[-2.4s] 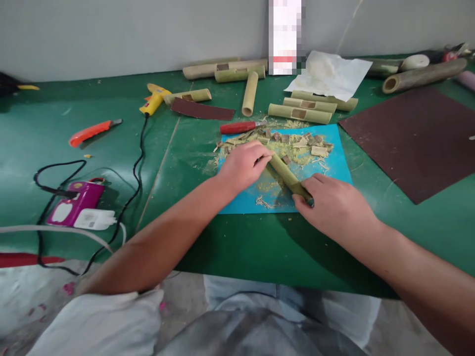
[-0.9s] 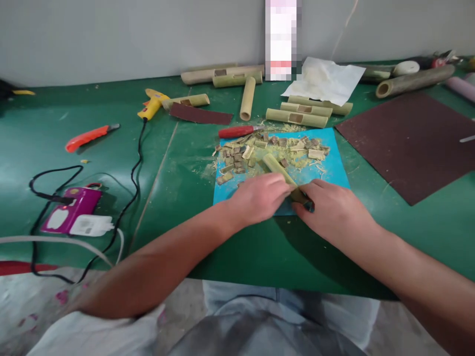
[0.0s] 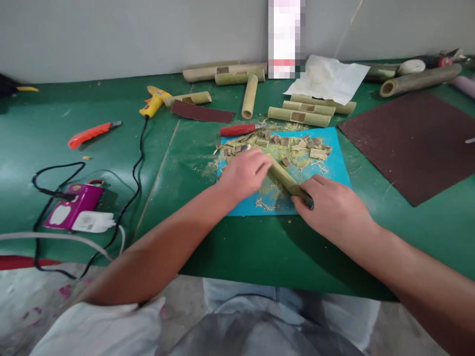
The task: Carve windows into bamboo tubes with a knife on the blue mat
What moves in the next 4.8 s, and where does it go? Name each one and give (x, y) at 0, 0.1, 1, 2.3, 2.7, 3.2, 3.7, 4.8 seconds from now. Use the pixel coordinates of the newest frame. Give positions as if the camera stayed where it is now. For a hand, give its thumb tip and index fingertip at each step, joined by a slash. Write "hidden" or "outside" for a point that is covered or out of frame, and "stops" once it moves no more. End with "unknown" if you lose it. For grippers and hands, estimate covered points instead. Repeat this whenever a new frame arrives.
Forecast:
left hand: (263, 170)/(263, 176) (262, 169)/(262, 174) (250, 161)/(252, 164) (262, 174)/(263, 178) (263, 172)/(262, 178) (260, 169)/(260, 176) (261, 171)/(261, 177) (264, 175)/(266, 178)

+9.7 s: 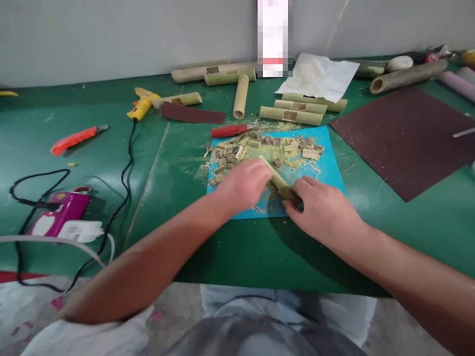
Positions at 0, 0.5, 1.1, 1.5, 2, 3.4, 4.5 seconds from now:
left hand: (255, 171)/(255, 176) (258, 176)/(257, 183) (258, 174)/(260, 178) (262, 178)/(263, 183) (258, 167)/(262, 167) (254, 163)/(256, 166) (242, 154)/(246, 153)

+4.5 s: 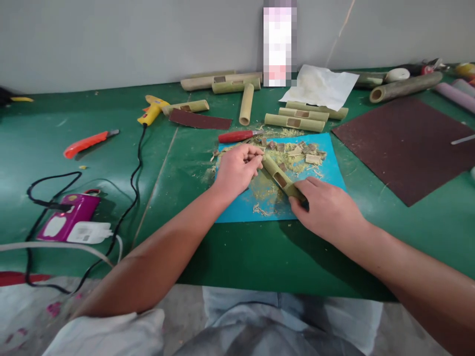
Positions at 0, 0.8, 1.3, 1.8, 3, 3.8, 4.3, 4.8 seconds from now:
small thin scraping blade: (261, 155) (260, 153) (260, 154) (266, 160) (261, 158) (274, 173) (281, 183) (258, 155)
left hand: (247, 159)/(251, 158) (247, 159)/(249, 157) (247, 158)/(248, 159) (253, 163)/(255, 165) (249, 162)/(251, 164) (262, 174)/(263, 178) (270, 184)/(272, 188) (244, 160)/(246, 157)

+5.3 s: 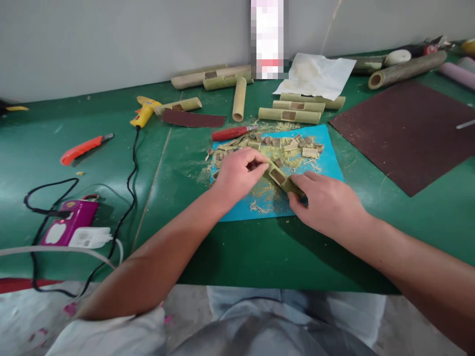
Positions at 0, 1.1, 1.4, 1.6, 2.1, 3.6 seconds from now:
small thin scraping blade: (266, 162) (257, 151) (270, 161) (258, 154) (270, 163) (263, 155)
left hand: (254, 166)/(256, 166) (244, 157)/(246, 156) (254, 164)/(256, 164) (245, 157)/(247, 158) (256, 165)/(259, 166) (250, 160)/(255, 158)

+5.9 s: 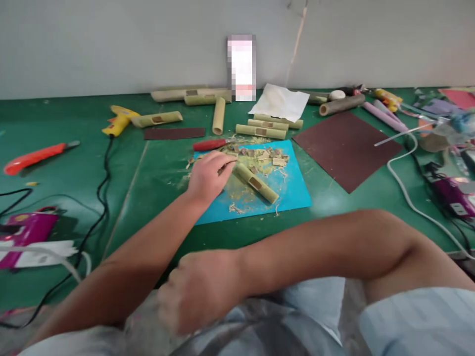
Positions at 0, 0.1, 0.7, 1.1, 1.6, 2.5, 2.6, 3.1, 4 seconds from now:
green bamboo tube with a cut window: (255, 183) (255, 183) (246, 174) (247, 176) (246, 175) (248, 180) (248, 179) (244, 177) (242, 176)
small thin scraping blade: hidden hidden (234, 163) (233, 165) (231, 169) (226, 168) (226, 167) (226, 170) (229, 170)
left hand: (221, 162)/(225, 162) (220, 161)/(225, 160) (222, 166)/(226, 162) (222, 167)/(226, 165) (222, 172)/(224, 168) (218, 171)/(220, 169) (218, 172)/(220, 170) (219, 174)/(220, 173) (219, 173)/(220, 175)
right hand: (155, 306)/(176, 288) (173, 266)/(194, 257) (235, 185)/(241, 180) (239, 184)/(245, 179) (237, 183)/(242, 178) (248, 187)/(249, 182) (247, 185)/(245, 180) (239, 182)/(238, 177) (234, 182)/(238, 180)

